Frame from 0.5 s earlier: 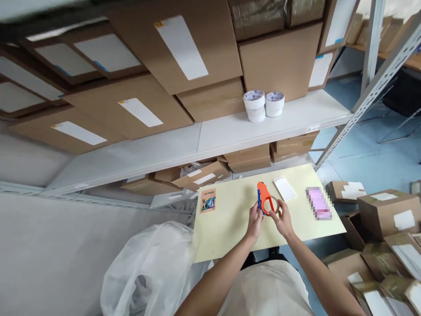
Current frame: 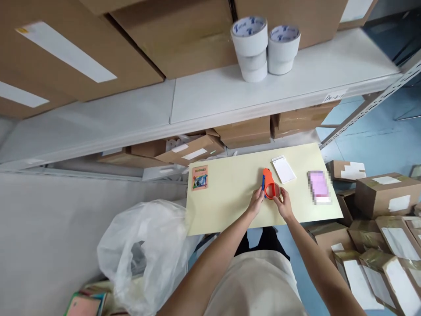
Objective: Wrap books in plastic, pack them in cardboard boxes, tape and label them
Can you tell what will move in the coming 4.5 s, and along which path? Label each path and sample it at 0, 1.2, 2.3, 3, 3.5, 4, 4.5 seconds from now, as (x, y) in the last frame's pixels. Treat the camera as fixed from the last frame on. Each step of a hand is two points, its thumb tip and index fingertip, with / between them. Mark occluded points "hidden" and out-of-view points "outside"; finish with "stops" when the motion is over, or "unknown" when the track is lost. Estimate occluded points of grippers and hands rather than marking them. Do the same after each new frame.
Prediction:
white plastic wrapping sleeve: hidden hidden hidden outside outside (170, 263) (200, 198)
right hand: (274, 195)/(279, 187) (217, 252)/(220, 243) (155, 254)/(153, 256) (54, 315)/(79, 298) unknown

